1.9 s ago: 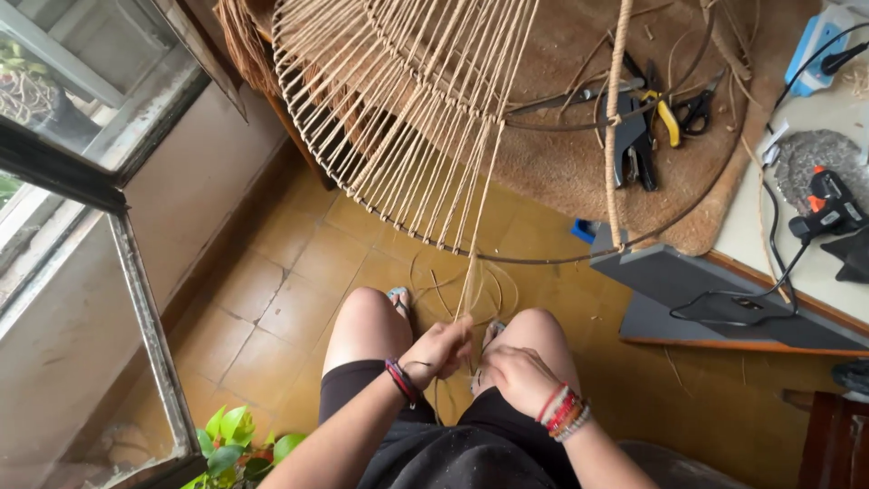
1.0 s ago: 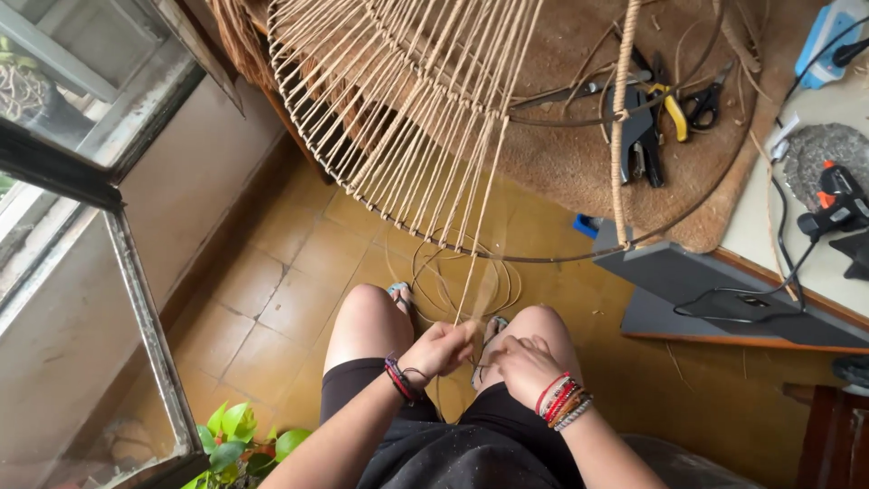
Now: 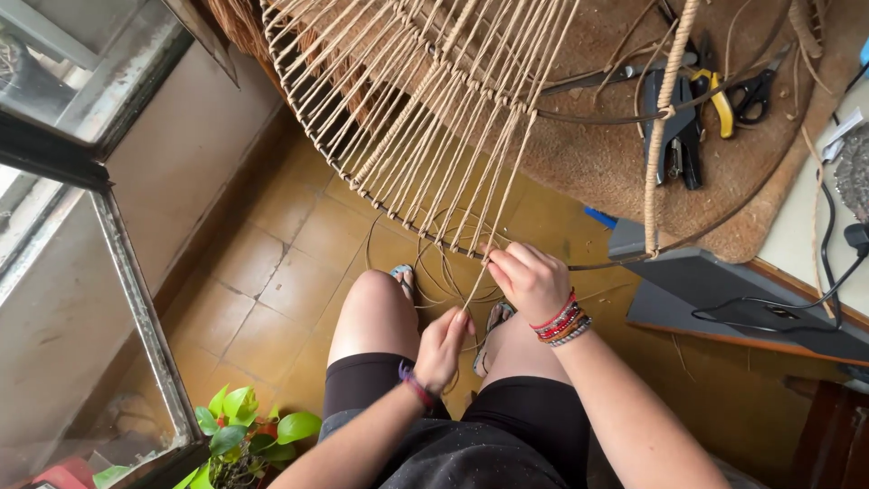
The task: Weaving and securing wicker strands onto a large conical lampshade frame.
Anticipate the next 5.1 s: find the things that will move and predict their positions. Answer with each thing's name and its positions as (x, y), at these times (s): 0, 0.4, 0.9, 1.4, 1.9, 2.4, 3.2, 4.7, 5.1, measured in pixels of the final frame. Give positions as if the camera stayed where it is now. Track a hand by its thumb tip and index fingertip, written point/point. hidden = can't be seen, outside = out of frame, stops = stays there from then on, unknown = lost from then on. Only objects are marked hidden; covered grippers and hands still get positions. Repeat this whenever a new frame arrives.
long tan wicker strand: (474, 288) (499, 223) (536, 179) (572, 97) (617, 301) (616, 260) (620, 158) (768, 173) (541, 222)
left hand: (462, 309)/(476, 327) (502, 200)/(496, 199) (528, 175)/(529, 174) (574, 63)/(558, 71) (520, 193)/(517, 211) (516, 254)/(495, 216) (529, 217)/(509, 230) (537, 243)/(500, 232) (537, 188)/(520, 216)
right hand: (488, 261)/(489, 256) (504, 223)/(503, 229) (569, 65)/(566, 88) (580, 128)/(565, 126) (692, 170)/(637, 203) (743, 114)/(666, 126) (573, 211)/(539, 207) (652, 128)/(624, 115) (567, 253)/(544, 223)

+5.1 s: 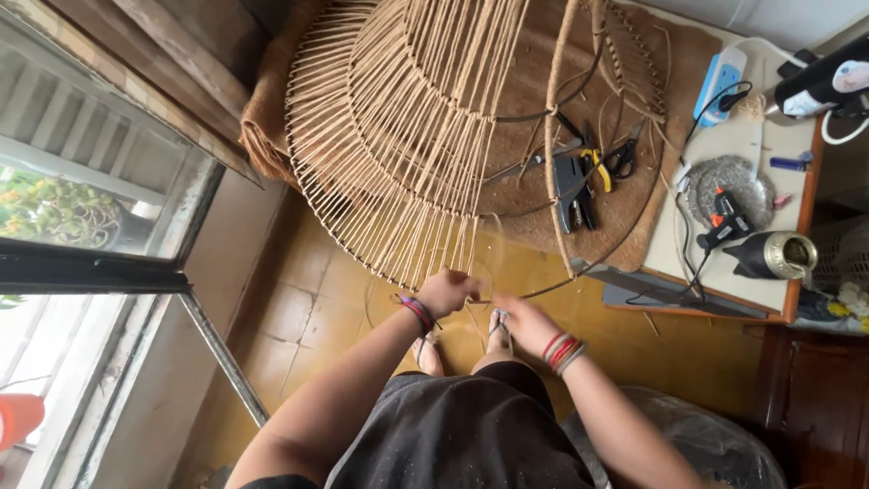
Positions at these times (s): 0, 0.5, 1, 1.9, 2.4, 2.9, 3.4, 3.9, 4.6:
long tan wicker strand: (486, 296) (501, 274) (511, 247) (513, 242) (471, 272) (464, 239) (483, 228) (495, 119) (504, 125)
left hand: (478, 283)/(473, 297) (482, 294)/(471, 302) (477, 303)/(456, 298) (479, 309)/(461, 301) (463, 258)/(472, 248) (463, 273)/(466, 244) (506, 240)/(491, 227) (502, 120)/(494, 106) (508, 145)/(498, 152)
right hand: (504, 309)/(491, 292) (503, 311)/(494, 310) (507, 281)/(489, 264) (505, 292)/(492, 296) (513, 254)/(498, 234) (476, 216)/(469, 210) (475, 212)/(477, 219) (499, 82)/(498, 105) (547, 110)/(519, 117)

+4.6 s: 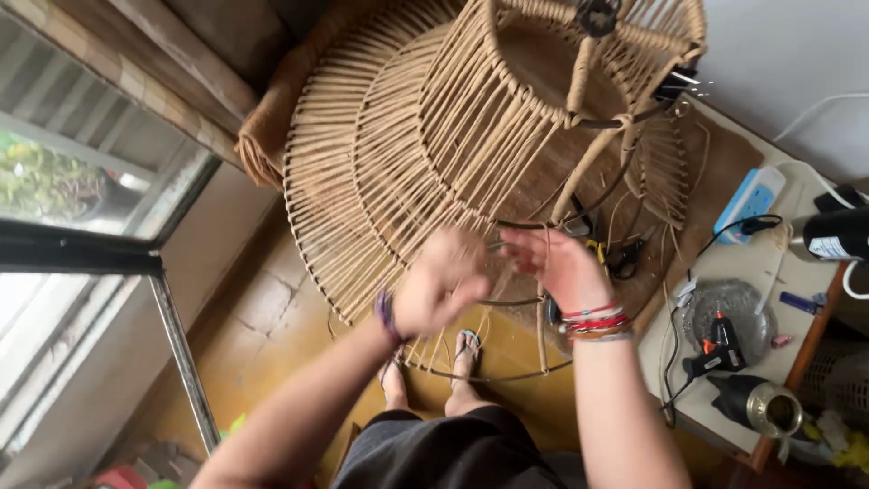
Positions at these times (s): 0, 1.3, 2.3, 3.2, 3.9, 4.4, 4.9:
long tan wicker strand: (494, 247) (479, 336) (514, 325) (520, 352) (450, 383) (474, 362) (459, 366)
left hand: (487, 287)/(478, 285) (478, 357)/(474, 366) (476, 379)/(461, 361) (471, 375)/(457, 368) (461, 366)/(467, 363) (467, 367)/(477, 381) (467, 362)/(469, 380)
right hand: (547, 237)/(517, 229) (474, 415)/(470, 423) (511, 373)/(497, 353) (499, 386)/(473, 374) (471, 446)/(472, 459) (472, 435)/(469, 447) (470, 435)/(468, 439)

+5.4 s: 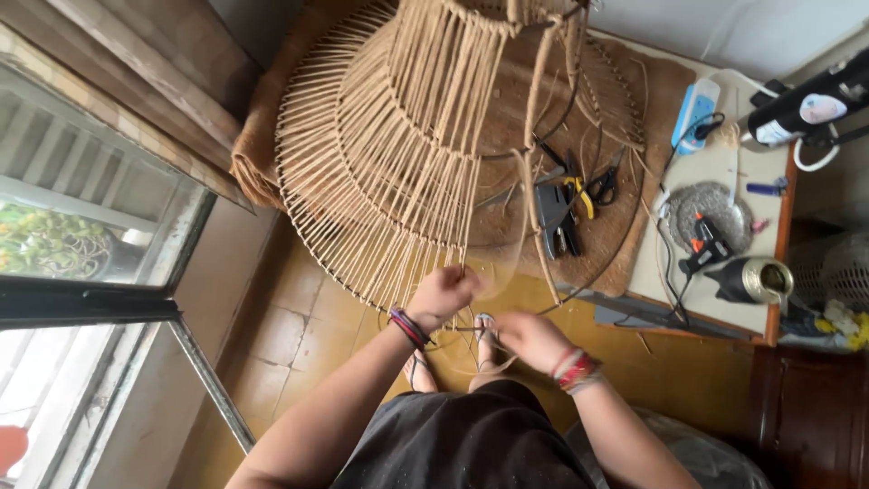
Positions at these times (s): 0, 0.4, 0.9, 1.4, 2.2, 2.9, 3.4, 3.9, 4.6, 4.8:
long tan wicker strand: (482, 319) (474, 308) (469, 226) (471, 224) (476, 246) (491, 303) (478, 326) (477, 342) (496, 308) (499, 295)
left hand: (479, 276)/(474, 284) (461, 265)/(472, 268) (467, 250)/(476, 259) (469, 249)/(472, 248) (487, 248)/(485, 251) (464, 283)/(474, 284) (475, 304)/(472, 332) (471, 309)/(467, 330) (476, 324)/(460, 335) (476, 319)/(474, 324)
right hand: (505, 327)/(499, 323) (518, 335)/(518, 345) (491, 153)/(475, 147) (489, 147)/(475, 147) (468, 233)/(475, 243) (515, 286)/(509, 297) (491, 352)/(492, 359) (483, 359)/(489, 371) (498, 273)/(487, 269) (514, 313)/(510, 328)

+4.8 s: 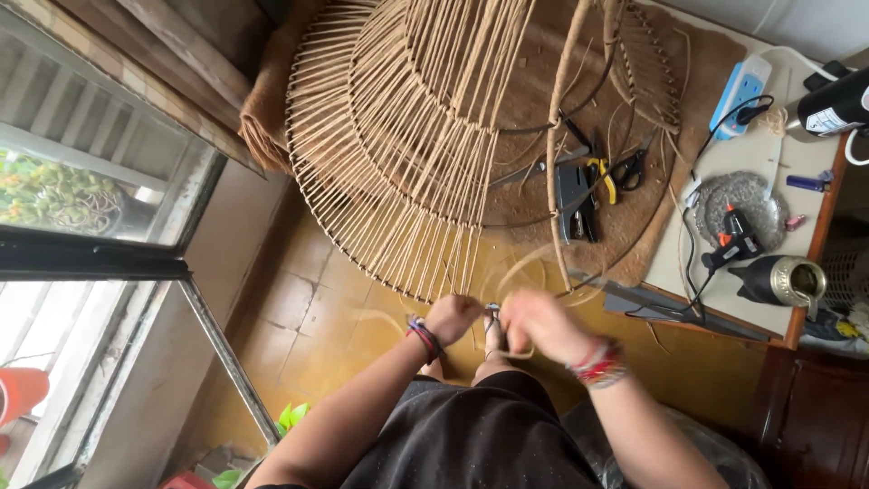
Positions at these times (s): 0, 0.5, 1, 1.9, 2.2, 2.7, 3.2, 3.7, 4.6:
long tan wicker strand: (509, 285) (487, 299) (490, 311) (495, 308) (513, 300) (508, 292) (516, 285) (517, 280) (480, 290)
left hand: (483, 308)/(480, 313) (479, 306)/(477, 315) (487, 297)/(486, 313) (487, 301)/(486, 311) (492, 309)/(474, 320) (498, 310)/(483, 324) (504, 314)/(486, 325) (505, 306)/(494, 320) (477, 300)/(482, 301)
right hand: (523, 306)/(517, 321) (513, 313)/(508, 332) (496, 327)/(503, 348) (514, 324)/(504, 325) (529, 298)/(511, 283) (510, 276)/(495, 274) (506, 288)/(491, 283) (521, 262)/(507, 261) (503, 286)/(489, 278)

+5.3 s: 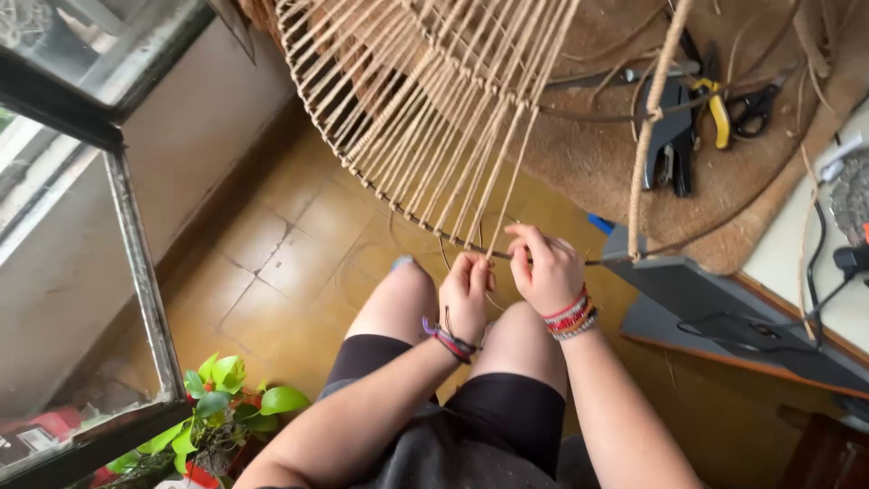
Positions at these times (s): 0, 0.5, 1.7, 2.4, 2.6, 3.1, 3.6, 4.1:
long tan wicker strand: (492, 251) (489, 251) (480, 320) (476, 287) (495, 327) (480, 310) (483, 319) (476, 348)
left hand: (483, 261)/(491, 265) (479, 259)/(489, 265) (494, 318)/(463, 344) (477, 317)/(460, 322) (489, 322)/(460, 342) (476, 305)/(471, 333) (492, 327)/(487, 337) (490, 321)/(463, 349)
right hand: (521, 245)/(508, 231) (518, 246)/(507, 234) (497, 384)/(505, 384) (515, 375)/(504, 390) (511, 367)/(501, 351) (486, 367)/(494, 383) (497, 370)/(499, 382) (502, 372)/(496, 369)

